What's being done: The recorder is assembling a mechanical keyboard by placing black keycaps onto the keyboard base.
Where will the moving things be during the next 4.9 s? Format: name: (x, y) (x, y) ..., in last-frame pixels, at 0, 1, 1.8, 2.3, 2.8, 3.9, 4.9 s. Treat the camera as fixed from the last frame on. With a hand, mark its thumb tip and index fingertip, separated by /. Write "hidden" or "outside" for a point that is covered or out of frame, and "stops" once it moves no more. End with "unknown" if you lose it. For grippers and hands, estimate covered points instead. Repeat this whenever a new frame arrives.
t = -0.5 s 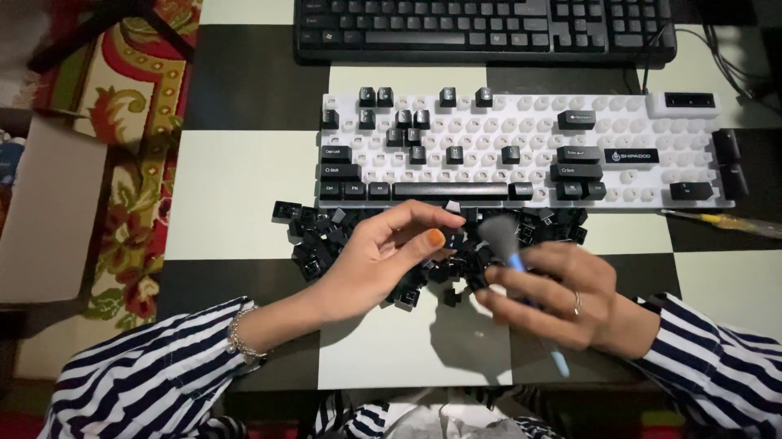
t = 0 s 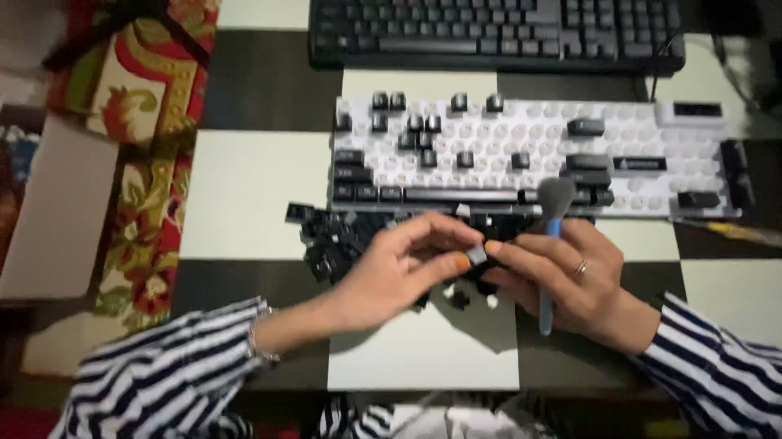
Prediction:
blue-handled makeup brush: (551, 250) (453, 99) (455, 107) (472, 92) (471, 100) (484, 94) (480, 86)
black keycap: (477, 255) (407, 120) (406, 122) (408, 112) (410, 122) (391, 82) (392, 80)
left hand: (460, 263)/(474, 243) (415, 207)/(388, 121) (411, 190)/(392, 130) (411, 189)/(393, 116) (413, 190)/(391, 114) (399, 100)/(403, 66) (392, 96)/(387, 58)
right hand: (493, 272)/(494, 247) (423, 138)/(416, 109) (439, 139)/(426, 121) (450, 130)/(419, 103) (439, 132)/(426, 106) (461, 120)/(437, 94) (430, 128)/(435, 82)

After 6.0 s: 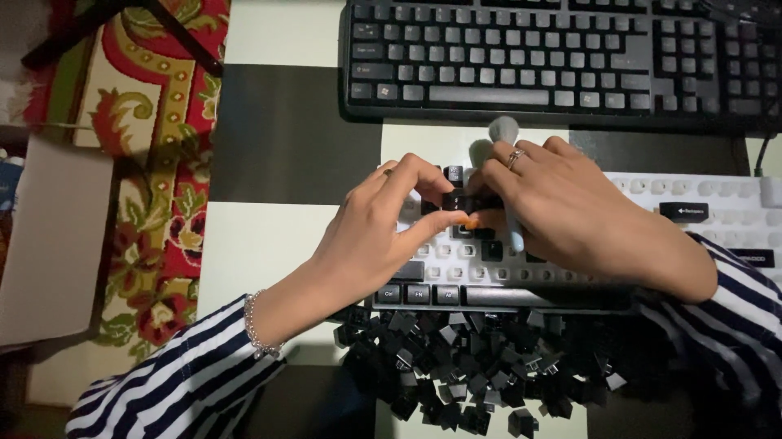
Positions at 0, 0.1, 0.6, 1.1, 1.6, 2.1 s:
blue-handled makeup brush: (510, 183) (510, 184) (566, 153) (556, 176) (535, 189) (529, 202)
black keycap: (477, 202) (477, 202) (529, 152) (513, 180) (488, 205) (491, 206)
left hand: (459, 223)/(436, 193) (459, 221)/(434, 191) (467, 221)/(449, 191) (467, 218)/(470, 200) (470, 222)/(462, 198) (469, 223)/(460, 200)
right hand: (529, 224)/(487, 181) (527, 222)/(487, 181) (536, 183)/(529, 140) (520, 202)/(503, 172) (500, 220)/(486, 185) (498, 225)/(501, 183)

